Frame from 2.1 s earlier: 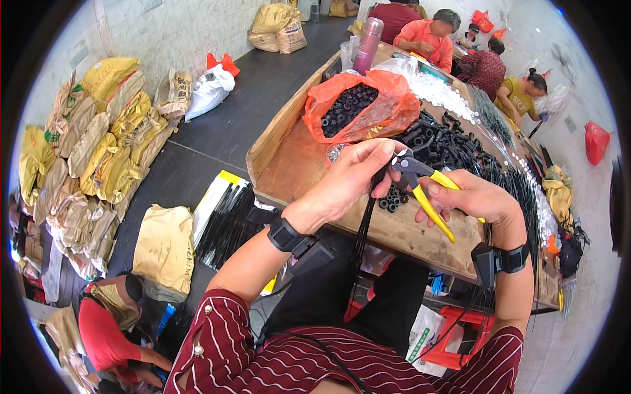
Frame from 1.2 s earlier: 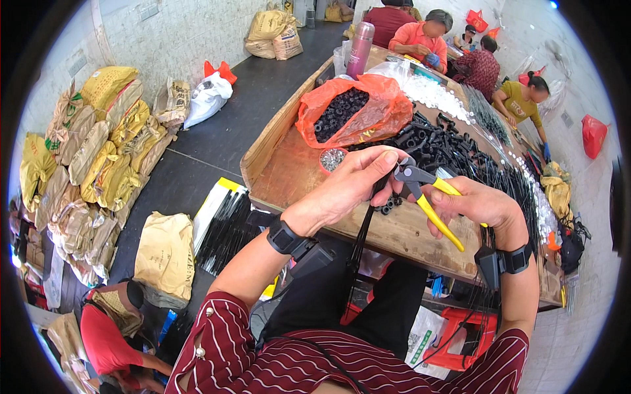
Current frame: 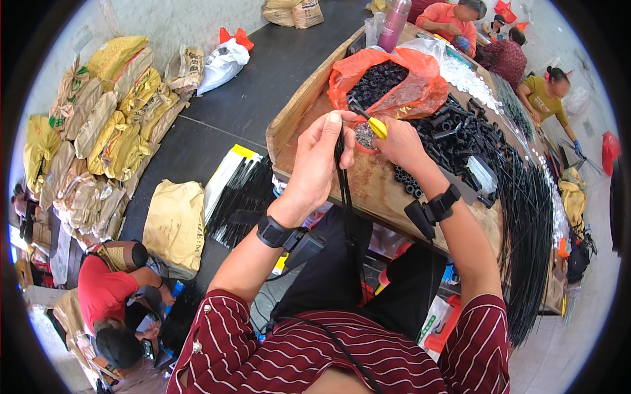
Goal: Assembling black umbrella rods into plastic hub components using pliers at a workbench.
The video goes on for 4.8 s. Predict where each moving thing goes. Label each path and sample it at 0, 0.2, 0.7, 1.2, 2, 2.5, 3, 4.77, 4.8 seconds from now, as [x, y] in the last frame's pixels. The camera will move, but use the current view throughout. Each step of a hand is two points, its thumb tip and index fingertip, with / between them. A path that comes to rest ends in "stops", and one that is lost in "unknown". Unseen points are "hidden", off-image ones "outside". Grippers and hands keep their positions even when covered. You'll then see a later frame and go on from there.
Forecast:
yellow-handled pliers: [373, 123] [366, 125] [368, 122] [413, 120] [472, 137] [485, 145] [503, 158] [490, 198] [490, 197]
black umbrella rod bundle with hub: [346, 197] [344, 194] [343, 194] [371, 195] [413, 204] [419, 213] [432, 218] [425, 222] [425, 221]
left hand: [335, 113]/[356, 117] [332, 113]/[353, 119] [333, 115]/[353, 123] [374, 114]/[391, 117] [439, 128]/[451, 131] [457, 137]/[466, 141] [478, 146]/[484, 150] [470, 144]/[471, 159] [471, 144]/[471, 159]
right hand: [378, 141]/[384, 133] [375, 140]/[377, 131] [373, 137]/[375, 128] [397, 120]/[395, 117] [448, 136]/[446, 131] [456, 153]/[458, 138] [476, 163]/[483, 146] [484, 199]/[480, 207] [485, 199]/[482, 204]

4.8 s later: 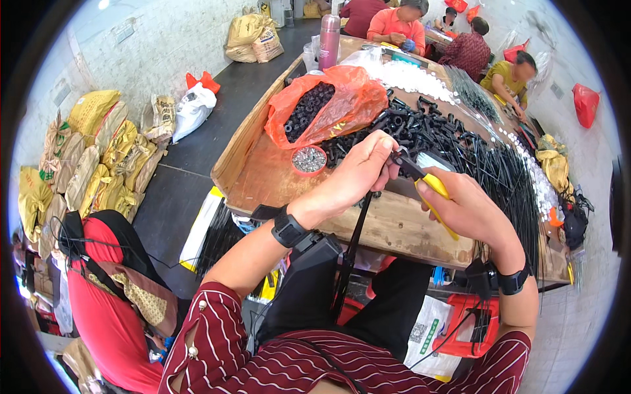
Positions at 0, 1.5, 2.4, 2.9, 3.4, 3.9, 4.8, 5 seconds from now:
yellow-handled pliers: [427, 184] [422, 182] [436, 218] [435, 223] [438, 226] [441, 224] stops
black umbrella rod bundle with hub: [359, 225] [359, 219] [377, 232] [199, 208] [224, 254] hidden hidden hidden
left hand: [388, 137]/[398, 153] [382, 129]/[395, 146] [383, 255]/[382, 256] [173, 154]/[191, 156] [228, 256]/[218, 256] [225, 228]/[212, 221] [321, 289]/[320, 280] [358, 289]/[361, 277]
right hand: [418, 187]/[422, 194] [415, 182]/[419, 196] [432, 221]/[439, 219] [438, 224]/[446, 214] [443, 228]/[452, 215] [445, 227]/[458, 216] [470, 217]/[488, 213] [474, 227]/[497, 221]

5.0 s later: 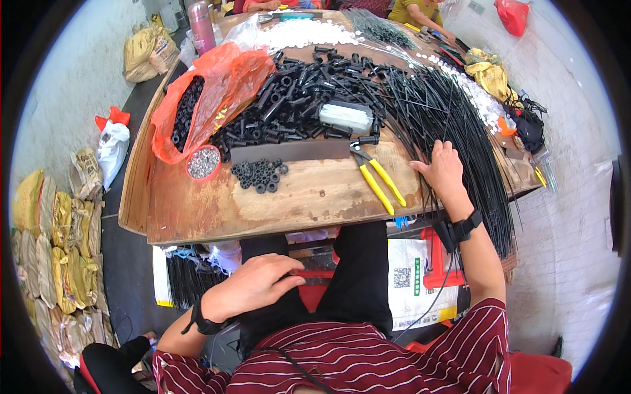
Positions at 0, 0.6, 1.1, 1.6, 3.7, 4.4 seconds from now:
bunch of loose black umbrella rods: hidden [417, 158] [427, 155] [434, 160] [383, 112] [373, 118]
left hand: [301, 283]/[300, 268] [336, 284]/[335, 268] [332, 284]/[331, 269] [325, 286]/[325, 270] [370, 108]/[346, 90] [369, 103]/[370, 121]
right hand: [414, 165]/[438, 151] [419, 167]/[423, 161] [412, 164]/[422, 161] [424, 150]/[424, 157] [388, 112]/[373, 125] [378, 118]/[376, 128]

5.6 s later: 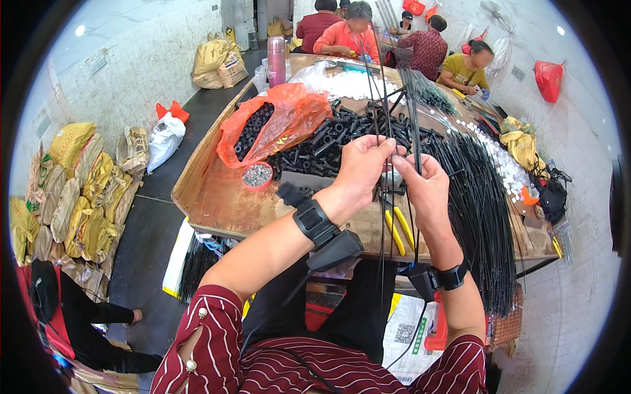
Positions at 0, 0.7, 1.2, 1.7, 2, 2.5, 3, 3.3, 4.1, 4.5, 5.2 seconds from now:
bunch of loose black umbrella rods: [410, 163] [508, 144] [413, 161] [387, 160] [378, 160] [380, 160] [371, 163] [382, 165] [366, 184] [341, 182] [346, 232]
left hand: [392, 139]/[396, 144] [367, 140]/[374, 139] [405, 141]/[402, 147] [379, 123]/[377, 137] [390, 139]/[378, 137] [386, 136]/[386, 139] [381, 132]/[383, 143] [394, 137]/[399, 145] [376, 173]/[391, 182] [351, 183]/[364, 186] [335, 265]/[342, 266]
right hand: [397, 160]/[403, 160] [492, 130]/[496, 123] [403, 167]/[407, 157] [409, 167]/[393, 172] [398, 177]/[383, 180] [400, 177]/[388, 178] [476, 154]/[468, 150] [394, 188]/[384, 189] [374, 182]/[358, 166] [363, 173]/[357, 168] [372, 188]/[381, 194]

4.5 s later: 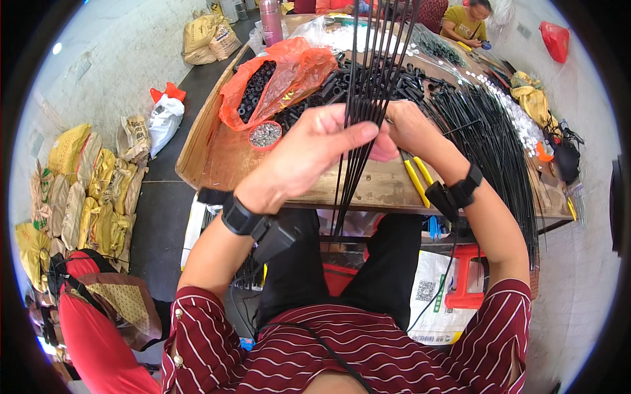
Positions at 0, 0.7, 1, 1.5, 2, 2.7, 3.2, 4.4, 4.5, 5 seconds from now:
bunch of loose black umbrella rods: [363, 128] [365, 186] [362, 186] [358, 190] [360, 182] [359, 193] stops
left hand: [375, 127]/[388, 132] [356, 223]/[364, 223] [357, 227]/[363, 220] [352, 228]/[363, 183] [358, 231]/[370, 178] [364, 230]/[368, 180] [362, 232]/[368, 179] [353, 230]/[368, 178] [355, 230]/[367, 178] [361, 233]/[367, 179]
right hand: [380, 122]/[373, 117] [389, 139]/[399, 145] [378, 153]/[384, 170] [401, 118]/[401, 119] [402, 129]/[400, 129] [396, 130]/[393, 129] [393, 128]/[391, 128] [390, 126]/[387, 125] [390, 126]/[388, 126] [389, 126]/[384, 121]

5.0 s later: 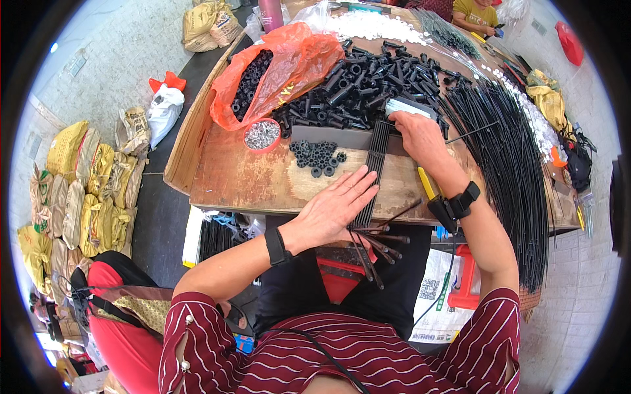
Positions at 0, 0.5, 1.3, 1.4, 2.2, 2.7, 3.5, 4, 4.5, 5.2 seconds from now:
thin metal wire: [387, 122] [385, 122] [390, 127] [390, 127] [385, 126] [385, 126] [396, 133] [396, 133] [396, 132] hidden
left hand: [366, 245]/[376, 186] [355, 221]/[377, 188] [359, 240]/[376, 193] [358, 239]/[376, 193] [366, 245]/[384, 190] [366, 252]/[380, 202] [363, 245]/[377, 200] [363, 242]/[377, 200] unknown
right hand: [401, 125]/[395, 119] [400, 125]/[392, 117] [406, 131]/[404, 129] [407, 132]/[405, 131] [414, 111]/[415, 111] [426, 112]/[425, 112] [423, 138]/[420, 138] stops

